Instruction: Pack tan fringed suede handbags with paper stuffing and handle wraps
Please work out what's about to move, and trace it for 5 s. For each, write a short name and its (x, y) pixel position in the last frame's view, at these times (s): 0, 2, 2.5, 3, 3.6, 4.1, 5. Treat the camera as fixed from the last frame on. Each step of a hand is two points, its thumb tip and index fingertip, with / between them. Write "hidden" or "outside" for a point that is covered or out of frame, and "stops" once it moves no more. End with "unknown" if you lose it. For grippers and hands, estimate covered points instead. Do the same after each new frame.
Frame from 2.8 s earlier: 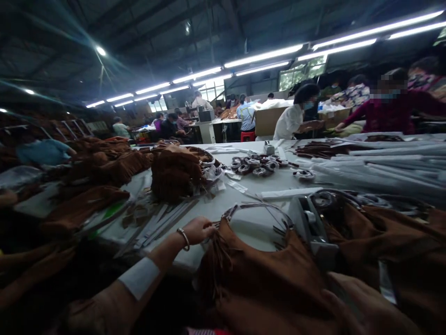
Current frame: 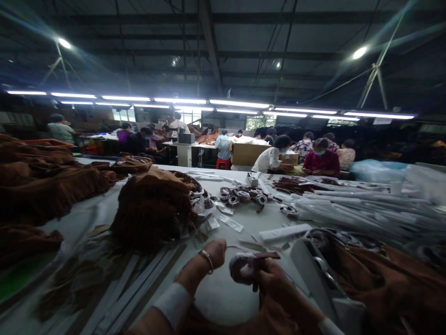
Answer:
tan fringed suede handbag: (268, 321) outside outside outside outside outside outside
coiled strap wrapped in white paper: (243, 267) (241, 305) (238, 294) (236, 292) (234, 289) (232, 292) (232, 288)
brown and white paper strip: (252, 247) (258, 246) (252, 247) (288, 265) (261, 311) (262, 311) (226, 331)
left hand: (224, 253)/(226, 251) (240, 293)/(227, 313) (235, 283)/(226, 302) (235, 273)/(227, 292) (230, 269)/(228, 283) stops
right hand: (249, 269)/(248, 270) (267, 253)/(264, 257) (255, 249)/(256, 250) (281, 264)/(280, 260) (257, 311)/(253, 311) (251, 303)/(246, 314) (240, 325)/(233, 326)

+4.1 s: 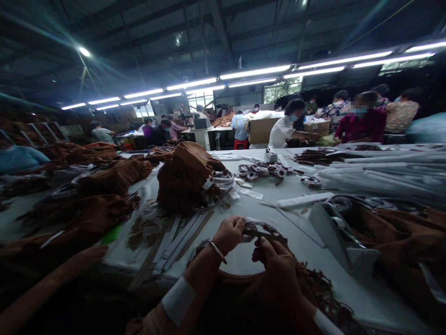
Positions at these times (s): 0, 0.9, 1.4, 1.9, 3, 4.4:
tan fringed suede handbag: (247, 298) (247, 299) (242, 295) (245, 294) (244, 290) (254, 296)
brown and white paper strip: (269, 240) (246, 258) (241, 256) (257, 242) (247, 226) hidden
left hand: (247, 218)/(246, 229) (246, 217)/(245, 229) (243, 217)/(244, 228) (243, 215)/(243, 226) (245, 221)/(242, 230) (252, 248)/(246, 249)
right hand: (262, 237)/(258, 246) (256, 257)/(251, 258) (245, 257)/(243, 261) (260, 255)/(261, 245) (249, 239)/(242, 237) (248, 239)/(250, 243)

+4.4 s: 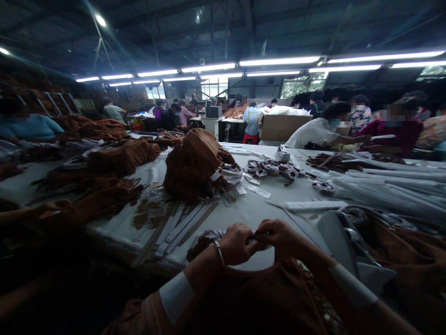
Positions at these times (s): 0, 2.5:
tan fringed suede handbag: (258, 296) (276, 286)
left hand: (260, 247)/(253, 247) (267, 236)/(259, 240)
right hand: (257, 238)/(257, 242) (389, 281)/(393, 290)

